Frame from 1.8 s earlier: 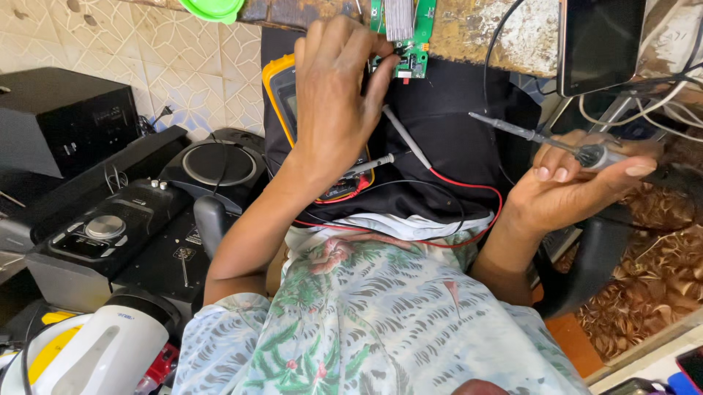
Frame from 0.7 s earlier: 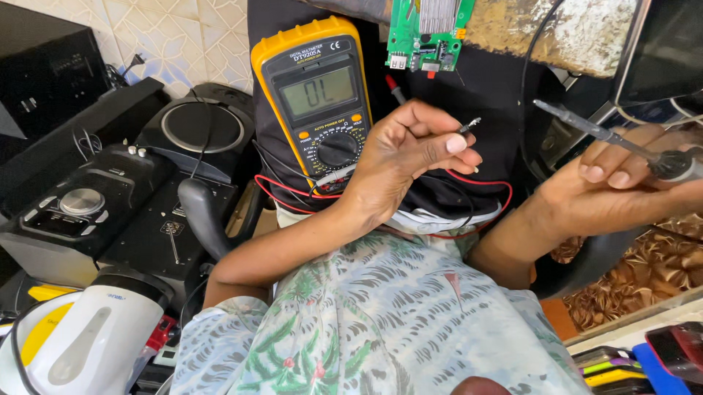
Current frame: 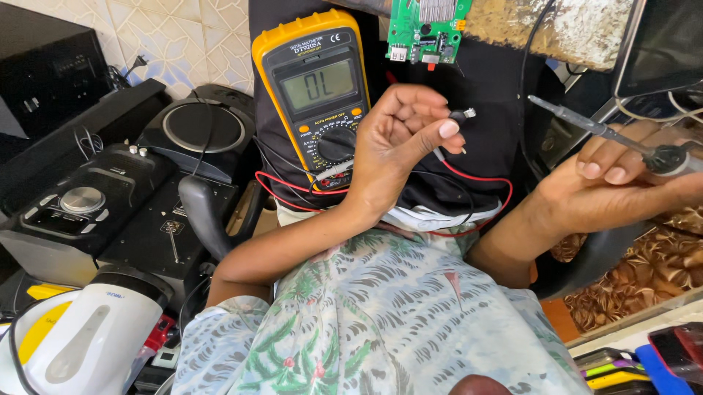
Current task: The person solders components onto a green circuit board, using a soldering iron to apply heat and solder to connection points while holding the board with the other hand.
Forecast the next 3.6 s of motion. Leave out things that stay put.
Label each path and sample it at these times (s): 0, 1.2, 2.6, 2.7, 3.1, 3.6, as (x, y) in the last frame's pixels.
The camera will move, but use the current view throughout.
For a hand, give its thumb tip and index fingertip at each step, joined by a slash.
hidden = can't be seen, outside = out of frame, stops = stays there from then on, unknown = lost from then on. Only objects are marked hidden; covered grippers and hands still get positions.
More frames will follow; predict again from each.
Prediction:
grey soldering iron: (650, 154) (653, 153) (621, 175) (609, 173) (610, 184) (603, 180)
small black USB plug with metal tip: (461, 115) (453, 103) (459, 87) stops
left hand: (451, 126)/(440, 107) (450, 118)/(439, 107) (462, 100)/(452, 100) stops
right hand: (698, 186)/(625, 179) (699, 176)/(636, 165) (672, 224)/(639, 218) (660, 228)/(645, 198) (666, 233)/(641, 225) (655, 241)/(646, 213)

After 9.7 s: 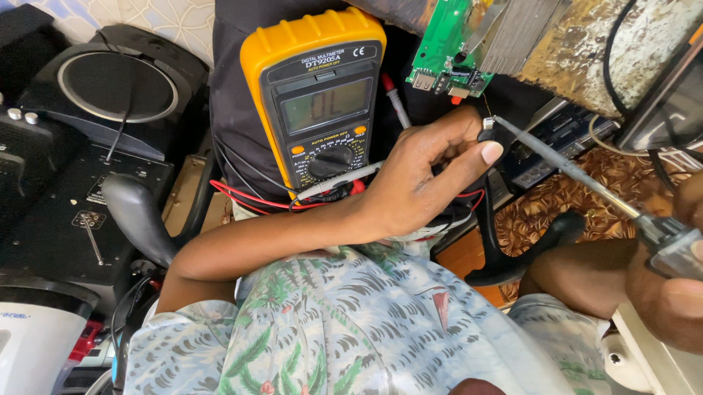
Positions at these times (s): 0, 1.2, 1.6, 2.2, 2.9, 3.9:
grey soldering iron: (648, 224) (656, 231) (635, 237) (615, 240) (610, 244) outside
left hand: (492, 147)/(457, 167) (496, 146)/(463, 164) (493, 146)/(458, 164) (495, 146)/(460, 163) (496, 146)/(462, 166) (498, 161)/(453, 178)
right hand: outside/(695, 264) (639, 247)/(609, 301) (647, 286)/(681, 280) (637, 299)/(661, 272) (625, 305)/(656, 277) outside

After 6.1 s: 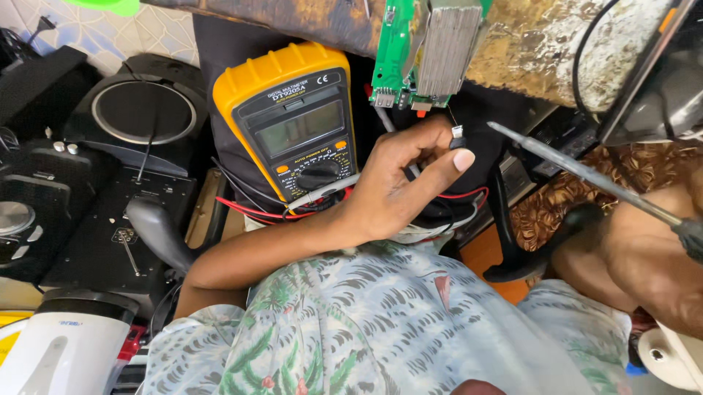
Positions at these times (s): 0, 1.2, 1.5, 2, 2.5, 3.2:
grey soldering iron: (683, 227) (661, 207) (669, 211) (673, 210) (683, 214) (686, 214)
right hand: outside (697, 249)/(697, 289) outside/(694, 293) (692, 238)/(690, 277) outside (669, 282)/(691, 284)

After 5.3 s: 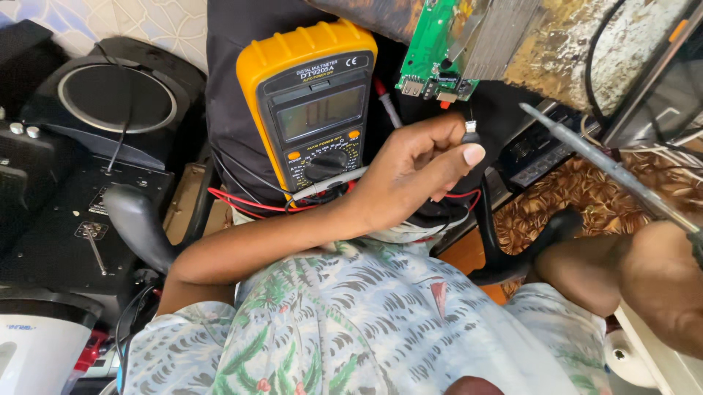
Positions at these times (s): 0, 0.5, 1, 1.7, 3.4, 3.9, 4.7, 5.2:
small black USB plug with metal tip: (470, 133) (453, 117) (459, 119) (460, 113) (493, 107) (488, 109) (480, 115) (483, 98)
left hand: (477, 150)/(448, 174) (458, 133)/(454, 155) (454, 132)/(478, 153) (453, 125)/(500, 133) (486, 127)/(497, 143) (481, 128)/(491, 144) (471, 133)/(477, 149) (475, 116)/(476, 131)

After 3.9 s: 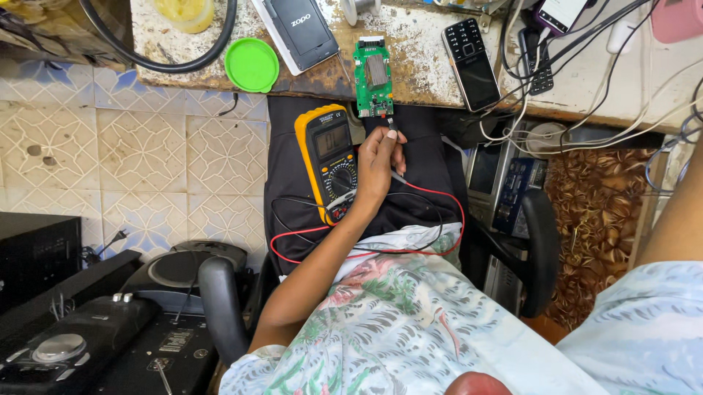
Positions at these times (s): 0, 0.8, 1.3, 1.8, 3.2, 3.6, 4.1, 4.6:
left hand: (393, 134)/(406, 142) (382, 126)/(394, 138) (387, 130)/(396, 141) (385, 126)/(394, 139) (383, 124)/(395, 137) (384, 124)/(395, 136) (389, 132)/(389, 130) (390, 129)/(386, 100)

